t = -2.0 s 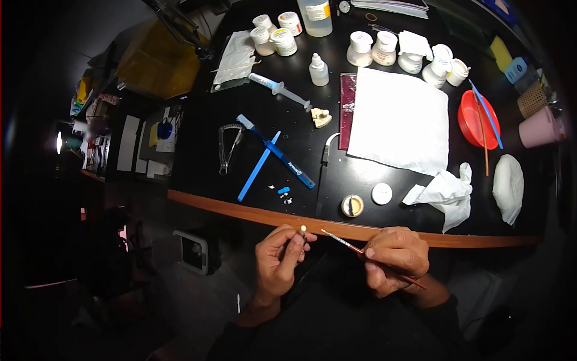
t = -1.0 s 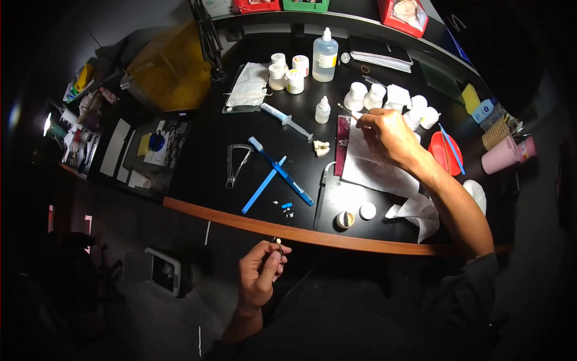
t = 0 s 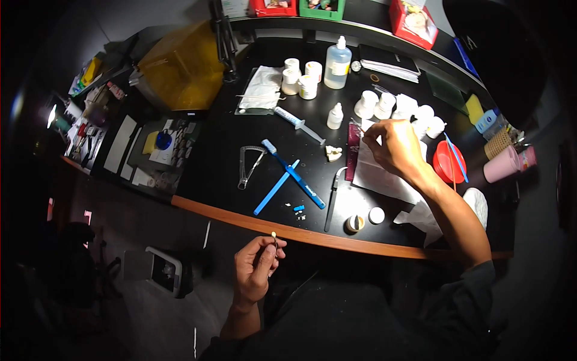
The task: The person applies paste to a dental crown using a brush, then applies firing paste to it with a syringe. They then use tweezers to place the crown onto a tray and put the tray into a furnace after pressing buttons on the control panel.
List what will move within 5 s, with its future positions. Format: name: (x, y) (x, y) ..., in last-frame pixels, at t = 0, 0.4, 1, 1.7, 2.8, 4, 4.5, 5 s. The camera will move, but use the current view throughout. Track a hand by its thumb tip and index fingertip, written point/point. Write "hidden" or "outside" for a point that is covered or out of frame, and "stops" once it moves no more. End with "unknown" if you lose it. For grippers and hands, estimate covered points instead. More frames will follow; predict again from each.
straight metal tweezers: (275, 245) (258, 239) (250, 235) (324, 127) (329, 137) (276, 117) (247, 155) (392, 143)
small white dental crown: (273, 235) (255, 225) (249, 217) hidden (337, 127) (283, 100) (239, 112) (345, 107)
firing paste syringe: (298, 124) (298, 124) (292, 101) (403, 159) (364, 171) (348, 149) (280, 127) (290, 125)
left hand: (271, 245)/(282, 245) (257, 245)/(264, 233) (258, 240)/(252, 227) (324, 160)/(316, 138) (330, 162)/(322, 145) (290, 136)/(283, 128) (244, 132)/(260, 133) (339, 144)/(347, 117)
right hand: (370, 140)/(369, 137) (340, 141)/(341, 142) (306, 111)/(310, 103) (413, 176)/(413, 159) (373, 179)/(381, 175) (352, 158)/(357, 147) (290, 143)/(290, 137) (392, 156)/(386, 157)

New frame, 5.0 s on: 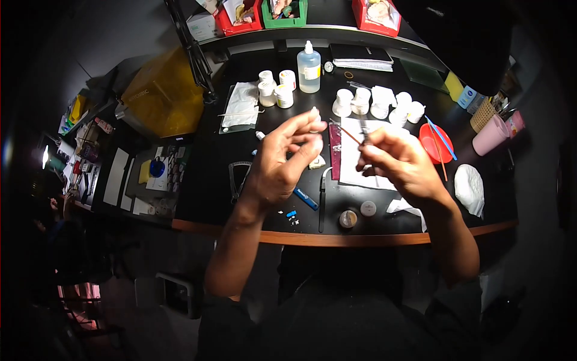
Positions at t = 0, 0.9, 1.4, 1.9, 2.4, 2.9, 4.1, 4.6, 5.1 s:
straight metal tweezers: (365, 137) (381, 166) (357, 176) (356, 176) (355, 177) (355, 174) (335, 150) (305, 143) (318, 147)
small white dental crown: (315, 111) (331, 147) (339, 165) (337, 164) (337, 165) (337, 166) hidden hidden hidden
small plaster dental model: (316, 162) (320, 161) (336, 173) (336, 173) (334, 172) (336, 172) (284, 163) (279, 172) (305, 163)
left hand: (314, 147)/(319, 120) (320, 171)/(320, 122) (339, 185)/(333, 122) (340, 184)/(334, 122) (339, 182)/(330, 123) (341, 183)/(327, 124) (289, 175)/(274, 120) (282, 185)/(267, 131) (307, 174)/(298, 122)
right hand: (367, 149)/(363, 151) (381, 181)/(377, 183) (358, 185)/(354, 186) (357, 184)/(354, 185) (357, 184)/(353, 185) (356, 180)/(355, 184) (344, 163)/(347, 161) (316, 144)/(321, 143) (366, 143)/(366, 140)

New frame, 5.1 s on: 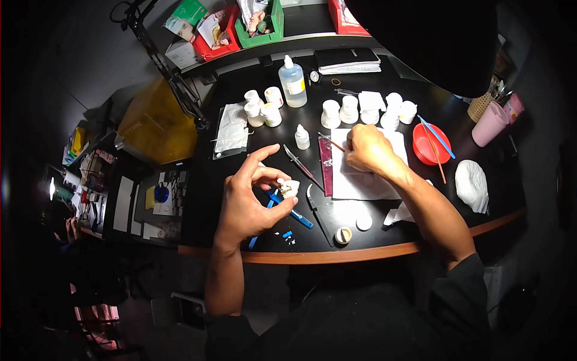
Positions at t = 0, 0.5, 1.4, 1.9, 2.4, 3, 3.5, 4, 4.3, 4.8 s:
thin red-handled paintbrush: (341, 148) (359, 145) (414, 138) (431, 132) (424, 162) (419, 165) (418, 168) (421, 173) (425, 170) (417, 169)
small plaster dental model: (288, 189) (300, 186) (322, 168) (337, 164) (342, 176) (344, 178) (345, 178) (344, 178) (336, 172) (257, 163)
left hand: (293, 199)/(279, 148) (303, 195)/(291, 146) (324, 178)/(318, 128) (339, 176)/(333, 124) (343, 187)/(339, 128) (344, 191)/(340, 129) (344, 190)/(340, 129) (345, 190)/(341, 130) (338, 183)/(331, 126) (261, 172)/(250, 135)
right hand: (357, 154)/(357, 150) (357, 153)/(359, 150) (384, 157)/(378, 154) (403, 152)/(405, 149) (375, 188)/(382, 185) (371, 195)/(377, 189) (372, 196)/(379, 192) (373, 198)/(379, 194) (379, 196)/(386, 191) (388, 181)/(395, 177)

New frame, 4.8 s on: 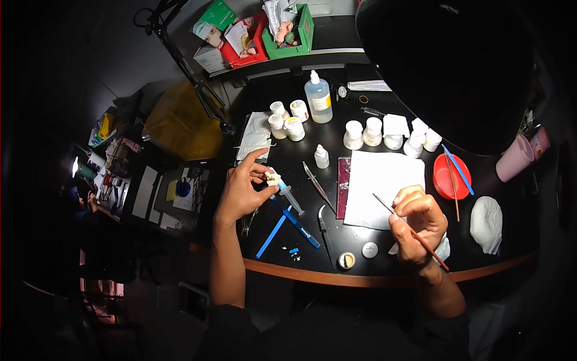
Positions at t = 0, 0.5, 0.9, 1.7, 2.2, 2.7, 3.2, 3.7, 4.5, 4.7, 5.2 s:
thin red-handled paintbrush: (410, 230) (416, 243) (399, 268) (391, 278) (393, 278) (390, 283) (392, 284) (382, 262) (363, 263) (363, 260) (359, 264)
small plaster dental model: (273, 179) (290, 166) stops
small round white jar lid: (370, 250) (370, 250) (370, 250) (370, 250) (370, 250) (370, 250) (370, 250) (369, 250) (344, 256) stops
left hand: (277, 188)/(270, 150) (293, 175)/(282, 140) (285, 178)/(269, 144) (347, 271)/(347, 261) (354, 267)/(351, 256) (352, 263)/(352, 257) (353, 263)/(354, 259) (351, 262)/(337, 246) (351, 262)/(322, 240) (351, 262)/(323, 241) (347, 265)/(325, 241)
right hand: (394, 219)/(402, 216) (399, 238)/(405, 231) (381, 264)/(383, 264) (371, 271)/(375, 271) (374, 271)/(378, 270) (371, 273)/(376, 272) (376, 273)/(380, 273) (375, 258)/(376, 249) (351, 266)/(346, 254) (352, 265)/(349, 254) (344, 263)/(350, 254)

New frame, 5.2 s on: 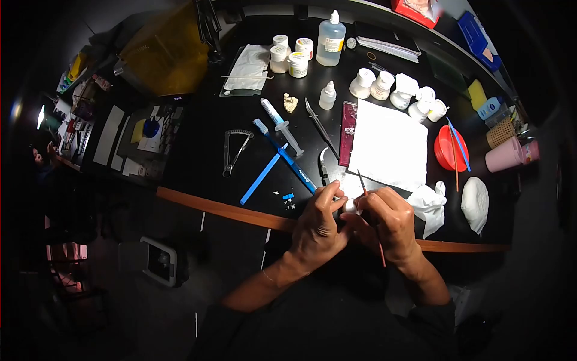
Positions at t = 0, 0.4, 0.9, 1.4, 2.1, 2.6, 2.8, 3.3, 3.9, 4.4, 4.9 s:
thin red-handled paintbrush: (373, 217) (373, 218) (370, 216) (373, 215) (396, 142) (376, 123) (368, 117) (371, 116) (381, 124) stops
left hand: (350, 219)/(339, 185) (346, 219)/(337, 183) (352, 217)/(337, 182) (349, 215)/(336, 182) (358, 224)/(339, 193) (296, 239)/(274, 230) (283, 234)/(262, 225) (263, 227)/(245, 213) (256, 188)/(248, 172) (285, 200)/(291, 176) (277, 198)/(272, 166)
right hand: (351, 215)/(361, 205) (346, 214)/(365, 204) (349, 218)/(356, 208) (351, 213)/(356, 202) (399, 139)/(395, 134) (381, 128)/(375, 122) (378, 127)/(372, 121) (386, 127)/(380, 121) (446, 232)/(444, 224) (446, 230)/(447, 220) (372, 226)/(373, 222)

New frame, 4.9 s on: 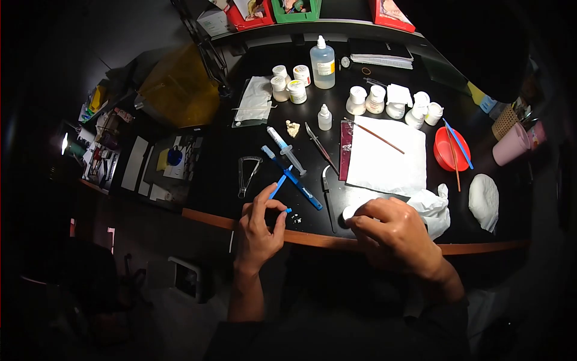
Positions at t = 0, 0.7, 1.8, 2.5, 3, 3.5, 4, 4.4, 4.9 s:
firing paste syringe: (286, 150) (275, 138) (300, 235) (292, 232) (257, 200) (268, 207) stops
small blue syringe cap: (288, 210) (241, 223) (273, 227) (266, 217) (239, 191) stops
left hand: (283, 213)/(275, 185) (231, 230)/(208, 212) (252, 235)/(231, 211) (240, 234)/(221, 213) (221, 234)/(229, 236) (238, 219)/(240, 224) (205, 169)/(191, 168) (209, 173)/(196, 164) (198, 184)/(175, 168)
right hand: (363, 231)/(362, 228) (281, 148)/(287, 145) (303, 247)/(299, 240) (295, 248)/(293, 237) (267, 212)/(267, 204) (276, 233)/(270, 221) (364, 262)/(366, 244) (363, 257)/(370, 238) (390, 302)/(391, 286)

